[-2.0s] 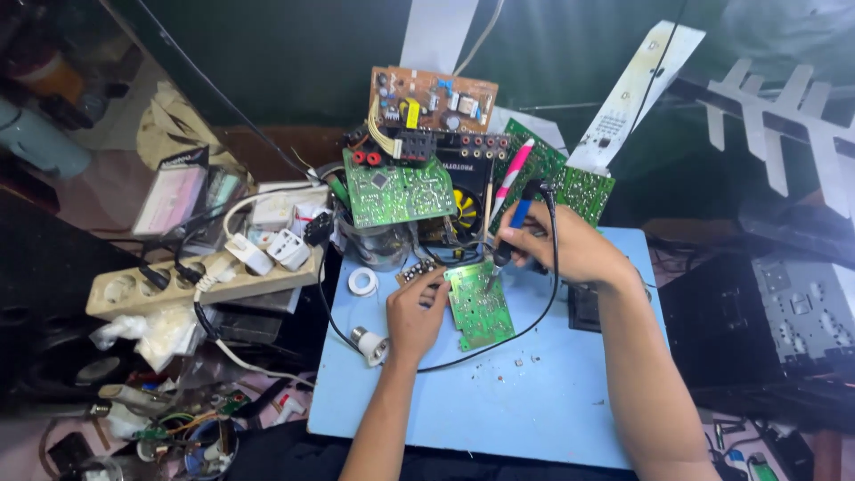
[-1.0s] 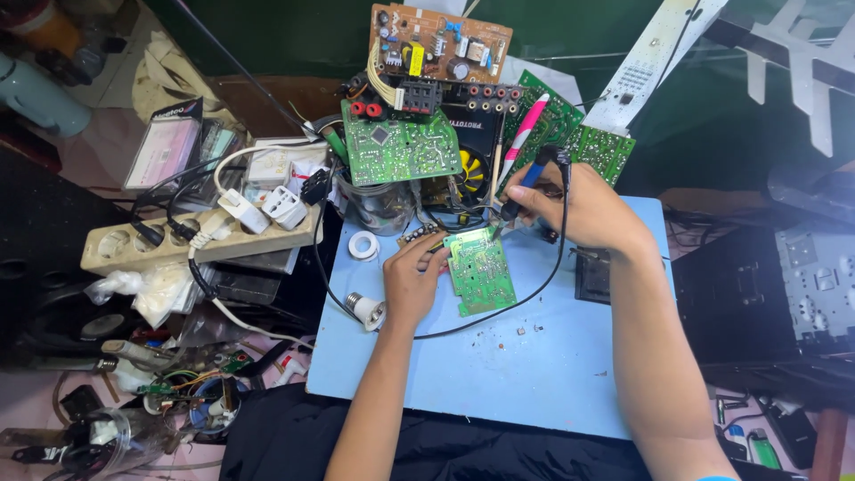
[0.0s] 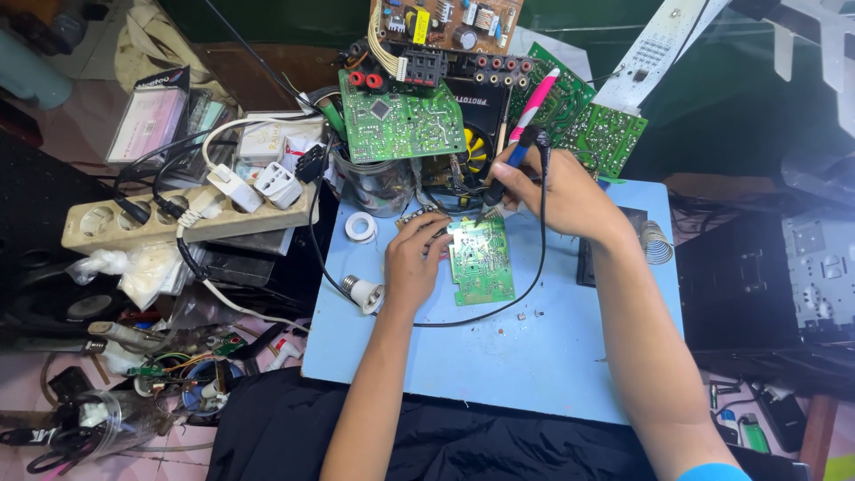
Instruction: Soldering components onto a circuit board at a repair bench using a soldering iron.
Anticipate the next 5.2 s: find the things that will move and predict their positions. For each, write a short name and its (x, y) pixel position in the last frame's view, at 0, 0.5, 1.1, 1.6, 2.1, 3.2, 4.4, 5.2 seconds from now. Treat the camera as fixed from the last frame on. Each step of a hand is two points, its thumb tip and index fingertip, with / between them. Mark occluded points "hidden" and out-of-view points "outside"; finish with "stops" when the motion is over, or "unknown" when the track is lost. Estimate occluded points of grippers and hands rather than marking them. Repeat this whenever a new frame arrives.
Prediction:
left hand: (447, 233)/(448, 218) (449, 232)/(449, 223) (453, 252)/(449, 238) stops
right hand: (498, 167)/(495, 174) (492, 204)/(495, 186) (494, 193)/(496, 177) (497, 189)/(499, 172) (500, 185)/(502, 172) (493, 192)/(498, 176) (495, 193)/(495, 178) (491, 202)/(495, 190)

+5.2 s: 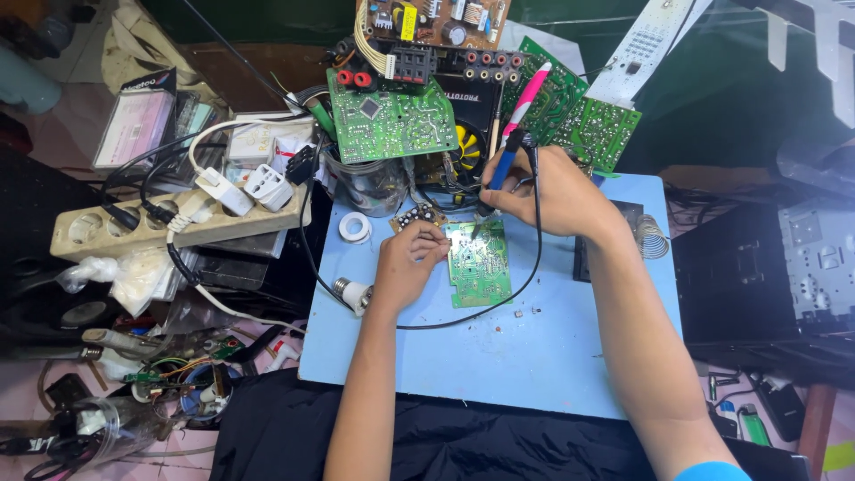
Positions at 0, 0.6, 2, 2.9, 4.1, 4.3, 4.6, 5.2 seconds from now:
blue-handled soldering iron with black cord: (500, 172) (498, 173) (505, 183) (510, 185) (515, 180) stops
right hand: (484, 200)/(488, 188) (485, 201)/(489, 188) (493, 214)/(495, 195) (500, 211)/(505, 201) (506, 209)/(505, 190) (506, 207)/(505, 188) (506, 208)/(505, 190) (506, 198)/(507, 182)

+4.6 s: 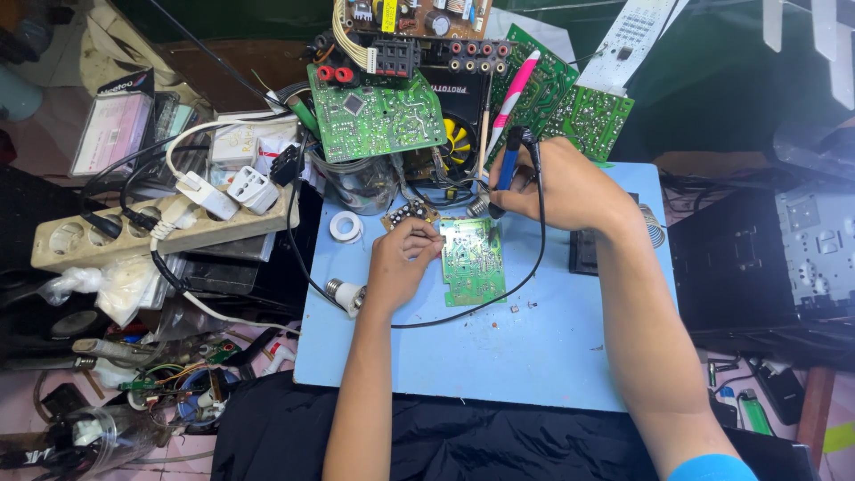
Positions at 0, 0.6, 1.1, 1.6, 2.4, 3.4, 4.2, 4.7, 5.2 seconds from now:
blue-handled soldering iron with black cord: (505, 172) (507, 168) (509, 164) (507, 164) (507, 161) (505, 163) (534, 190) (689, 320) (693, 306)
left hand: (440, 246)/(437, 238) (438, 245)/(437, 238) (438, 245)/(437, 238) (438, 245)/(437, 238) (438, 246)/(438, 237) (438, 245)/(437, 237) (439, 245)/(434, 238) (439, 235)/(437, 237) (472, 289)/(461, 279)
right hand: (497, 204)/(496, 184) (497, 193)/(498, 177) (497, 189)/(501, 173) (496, 193)/(499, 174) (493, 190)/(497, 175) (496, 189)/(499, 173) (509, 200)/(510, 186) (666, 297)/(672, 298) (678, 283)/(682, 290)

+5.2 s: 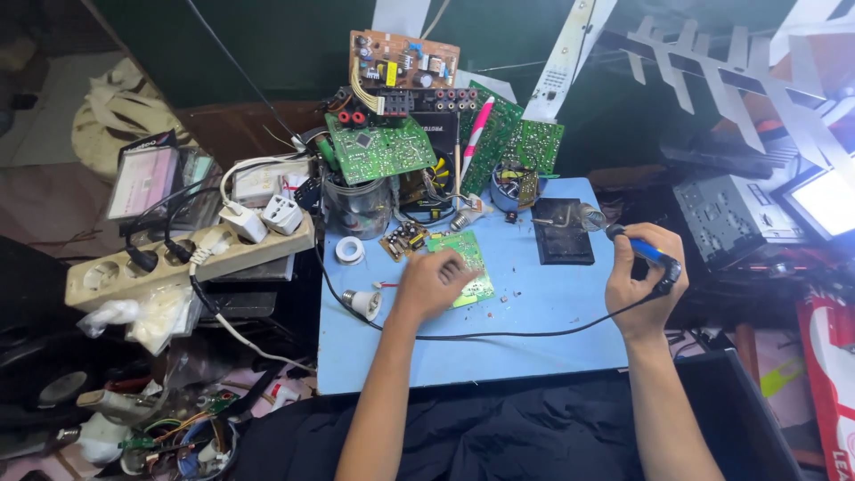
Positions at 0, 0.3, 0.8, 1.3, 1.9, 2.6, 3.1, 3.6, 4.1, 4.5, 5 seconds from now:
blue-handled soldering iron with black cord: (639, 246) (621, 232) (624, 230) (623, 237) (625, 237) (606, 223) (602, 229) stops
wooden-handled brush: (457, 170) (457, 170) (457, 170) (457, 170) (457, 170) (457, 170) (457, 170) (457, 170) (457, 170) (457, 170) (457, 152)
white bulb socket adapter: (362, 303) (362, 303) (362, 303) (367, 303) (344, 332) (306, 347) hidden hidden hidden hidden hidden
left hand: (475, 275)/(464, 271) (477, 344)/(486, 335) (500, 317)/(502, 307) (514, 123)/(520, 117) (530, 115)/(526, 99) (522, 134)/(514, 131) (500, 181)/(507, 170) (441, 243)/(449, 235) (426, 250)/(426, 243) (439, 242)/(430, 244) (433, 242)/(429, 246)
right hand: (625, 227)/(629, 232) (611, 217)/(620, 221) (621, 218)/(631, 221) (622, 224)/(629, 226) (622, 217)/(629, 225) (595, 215)/(609, 214) (595, 259)/(641, 244) (538, 286)/(555, 283) (520, 289)/(525, 288) (467, 166)/(470, 156) (453, 194)/(461, 172)

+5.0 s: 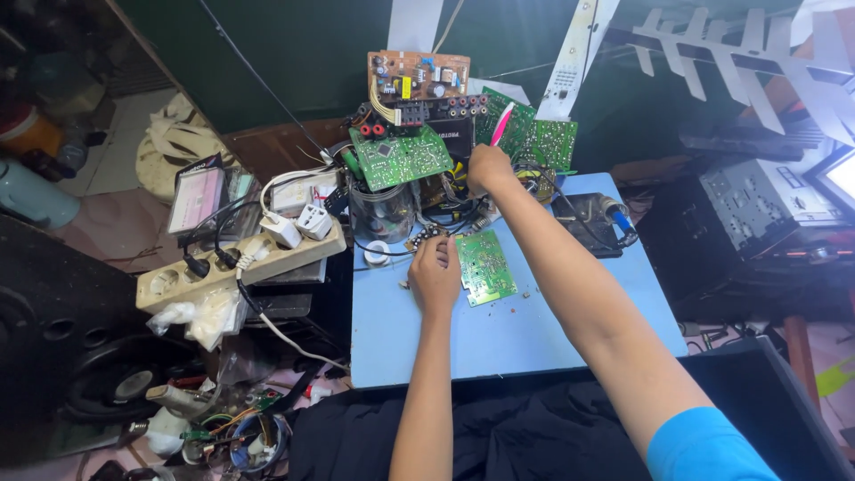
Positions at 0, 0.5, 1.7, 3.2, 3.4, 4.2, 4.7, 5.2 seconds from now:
wooden-handled brush: (474, 155) (479, 153) (505, 194) (520, 196) (520, 194) (516, 200) stops
right hand: (473, 195)/(480, 173) (475, 172)/(485, 169) (508, 202)/(485, 197) (505, 215)/(508, 202) (506, 214)/(507, 201) (502, 217)/(503, 211) stops

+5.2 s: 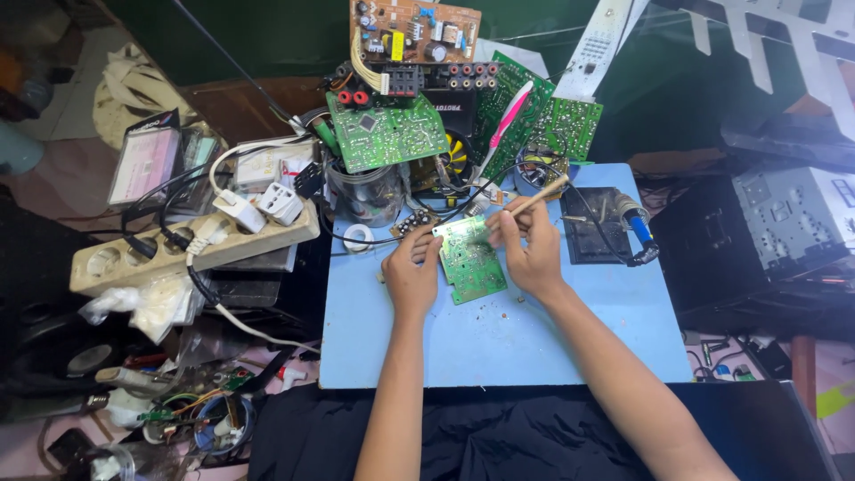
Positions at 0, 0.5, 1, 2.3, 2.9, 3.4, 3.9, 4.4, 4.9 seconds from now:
wooden-handled brush: (521, 208) (525, 207) (522, 207) (526, 210) (524, 205) (530, 214) (521, 210) (509, 217) (508, 220)
right hand: (506, 213)/(507, 210) (508, 210)/(509, 206) (507, 209)/(508, 206) (509, 207)/(509, 211) (507, 210)/(505, 218) (511, 210)/(504, 219) (506, 212)/(502, 222) (489, 223)/(483, 231) (496, 218)/(488, 228)

